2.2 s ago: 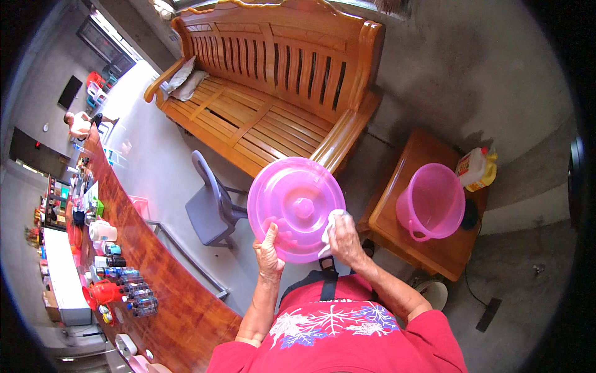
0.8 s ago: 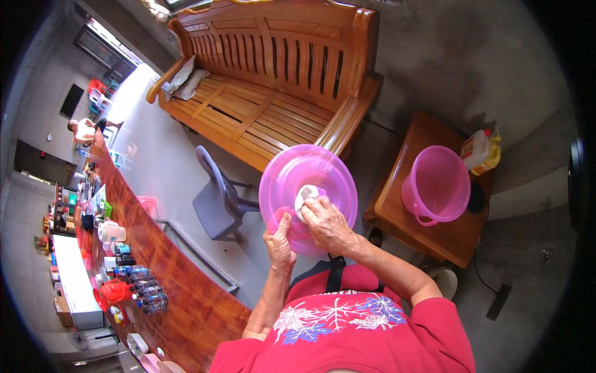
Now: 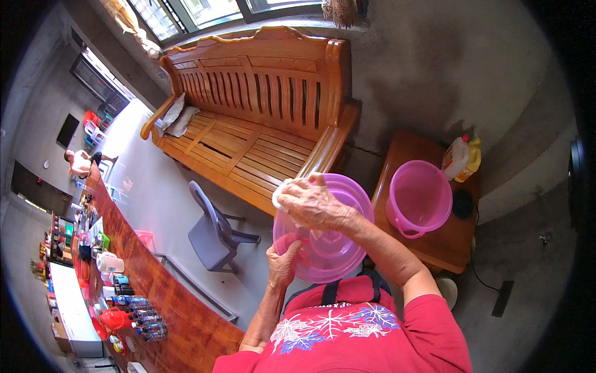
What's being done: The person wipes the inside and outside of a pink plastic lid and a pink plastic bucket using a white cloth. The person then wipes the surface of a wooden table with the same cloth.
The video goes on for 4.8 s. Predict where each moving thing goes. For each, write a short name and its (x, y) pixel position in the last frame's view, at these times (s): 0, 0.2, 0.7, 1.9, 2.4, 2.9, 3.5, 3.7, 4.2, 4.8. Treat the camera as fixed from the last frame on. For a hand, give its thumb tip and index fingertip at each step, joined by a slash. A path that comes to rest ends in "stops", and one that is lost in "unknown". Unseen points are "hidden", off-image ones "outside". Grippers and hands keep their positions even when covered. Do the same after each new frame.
pink plastic lid: (323, 229) (322, 231) (321, 227) (321, 215) (304, 213) (298, 210) (307, 213) (308, 225) (295, 208) (301, 214)
white cloth: (281, 194) (326, 188) (290, 194) (293, 187) (325, 170) (255, 175) (329, 173) (278, 196) (302, 155) (316, 160)
left hand: (298, 242)/(299, 237) (299, 246)/(299, 240) (298, 244)/(298, 239) (301, 235)/(300, 227) (282, 234)/(281, 226) (275, 232)/(274, 223) (263, 238)/(266, 220) (268, 235)/(265, 211) (271, 229)/(271, 224) (274, 232)/(274, 226)
right hand: (295, 214)/(281, 200) (322, 193)/(315, 180) (306, 203)/(292, 191) (303, 196)/(297, 179) (321, 171)/(319, 158) (269, 184)/(260, 174) (320, 175)/(317, 163) (290, 205)/(282, 195) (301, 169)/(302, 153) (315, 170)/(313, 156)

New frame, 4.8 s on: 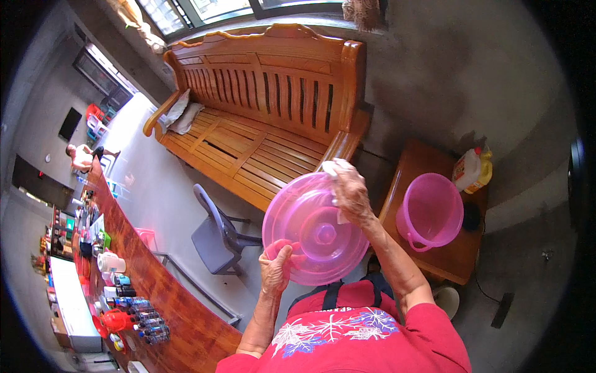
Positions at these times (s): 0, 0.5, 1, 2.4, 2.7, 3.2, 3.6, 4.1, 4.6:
pink plastic lid: (316, 229) (323, 231) (318, 221) (329, 218) (303, 216) (316, 233) (326, 238) (323, 237) (311, 233)
white cloth: (333, 174) (295, 184) (365, 206) (360, 205) (313, 224) (291, 207) (302, 194) (291, 219) (292, 207)
left hand: (288, 248)/(287, 242) (284, 245)/(288, 241) (280, 235)/(286, 233) (281, 228)/(277, 220) (275, 238)/(294, 216) (287, 258)/(300, 237) (286, 250)/(306, 235) (285, 261)/(292, 234) (271, 249)/(287, 231)
right hand: (333, 185)/(330, 170) (302, 202)/(296, 186) (360, 221)/(362, 206) (367, 216)/(364, 198) (315, 257)/(311, 244) (292, 228)/(289, 215) (303, 206)/(303, 194) (293, 218)/(290, 199) (295, 229)/(288, 210)

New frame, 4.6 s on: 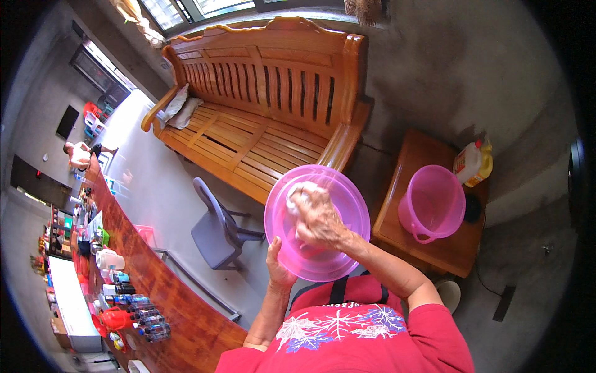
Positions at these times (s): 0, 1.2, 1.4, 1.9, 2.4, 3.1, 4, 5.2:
pink plastic lid: (318, 223) (317, 216) (322, 222) (319, 225) (326, 222) (326, 219) (305, 214) (315, 223)
white cloth: (298, 196) (340, 213) (321, 191) (317, 221) (335, 207) (298, 189) (342, 198) (324, 254)
left hand: (277, 239)/(292, 221) (278, 244)/(291, 227) (280, 246)/(296, 229) (281, 247)/(293, 232) (282, 243)/(301, 229) (260, 232)/(282, 211) (256, 230)/(264, 211) (302, 234)/(310, 226)
right hand: (301, 219)/(294, 199) (343, 214)/(341, 199) (323, 196)/(320, 182) (324, 231)/(321, 218) (337, 217)/(332, 204) (302, 211)/(296, 192) (344, 214)/(344, 205) (332, 265)/(326, 257)

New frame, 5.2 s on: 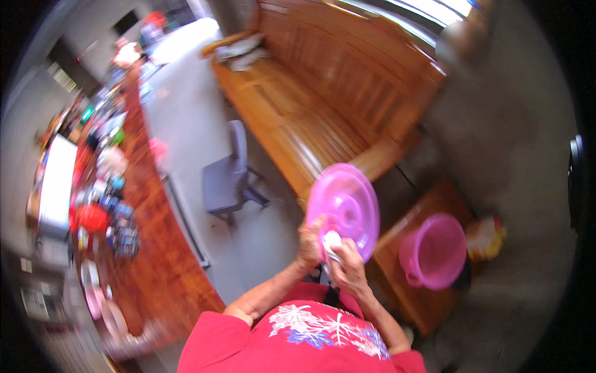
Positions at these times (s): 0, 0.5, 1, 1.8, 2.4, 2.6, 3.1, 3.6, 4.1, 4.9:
pink plastic lid: (343, 213) (286, 223) (207, 270) (199, 290) (194, 288) (187, 286) stops
pink plastic bucket: (434, 251) (434, 251) (434, 251) (434, 251) (434, 251) (433, 253) (430, 256) (413, 204) (348, 175) (350, 179)
white cloth: (332, 246) (377, 278) (351, 284) (324, 296) (390, 289) (416, 265) (405, 257) (403, 225) (324, 199) (368, 137)
left hand: (320, 217)/(329, 215) (314, 236)/(280, 224) (240, 279)/(216, 265) (224, 303)/(210, 286) (215, 283)/(204, 270) (233, 266)/(227, 255) (328, 252)/(325, 242) (372, 207)/(367, 202) (316, 166)/(311, 166) (319, 164)/(319, 152)
right hand: (333, 259)/(332, 249) (376, 264)/(373, 265) (349, 272)/(346, 273) (323, 285)/(323, 287) (400, 281)/(397, 280) (425, 257)/(429, 258) (404, 257)/(410, 253) (399, 234)/(403, 224) (326, 206)/(329, 198) (366, 137)/(373, 135)

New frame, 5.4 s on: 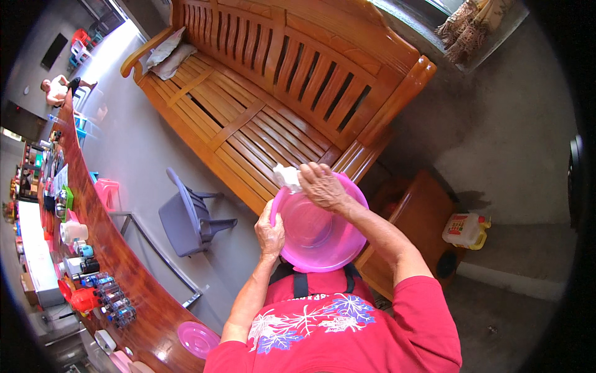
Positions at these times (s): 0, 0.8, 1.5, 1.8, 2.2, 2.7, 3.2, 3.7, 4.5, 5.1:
pink plastic bucket: (319, 222) (322, 220) (317, 219) (322, 226) (319, 224) (321, 227) (319, 226) (309, 225) (300, 225) (305, 232)
white cloth: (287, 177) (294, 251) (270, 235) (269, 209) (363, 184) (289, 247) (280, 209) (349, 219) (304, 219) (308, 228)
left hand: (277, 213)/(272, 199) (279, 207)/(278, 199) (238, 203)/(278, 198) (244, 204)/(279, 203) (284, 211)/(281, 199) (285, 214)/(282, 202) (275, 212)/(274, 204) (271, 219)/(267, 204) (293, 234)/(295, 218) (299, 261)/(310, 253)
right hand: (306, 189)/(300, 172) (299, 256)/(293, 246) (270, 236)/(273, 225) (266, 209)/(269, 198) (340, 195)/(337, 184) (293, 245)/(294, 248) (279, 210)/(275, 208) (345, 235)/(346, 225) (310, 234)/(308, 216) (318, 245)/(306, 235)

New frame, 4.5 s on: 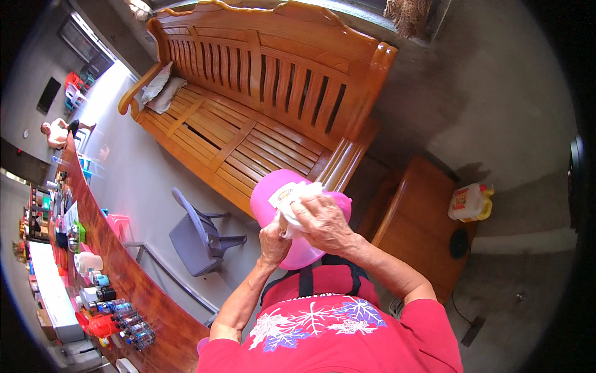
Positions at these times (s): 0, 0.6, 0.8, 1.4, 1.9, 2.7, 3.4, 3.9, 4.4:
pink plastic bucket: (296, 216) (302, 222) (305, 222) (305, 219) (307, 225) (306, 219) (300, 213) (312, 225) (311, 234)
white cloth: (296, 207) (305, 220) (294, 205) (325, 184) (323, 196) (290, 216) (283, 220) (313, 196) (299, 225)
left hand: (292, 227)/(291, 211) (301, 252)/(310, 242) (305, 254)/(315, 244) (286, 229)/(273, 216) (288, 219)/(286, 211) (274, 227)/(282, 227) (254, 209)/(267, 209) (289, 230)/(290, 223) (291, 217)/(284, 211)
right hand: (304, 221)/(299, 203) (317, 234)/(304, 226) (303, 219)/(293, 210) (315, 202)/(317, 189) (315, 215)/(317, 201) (292, 239)/(287, 224) (283, 247)/(279, 231) (315, 204)/(314, 192) (304, 232)/(298, 217)

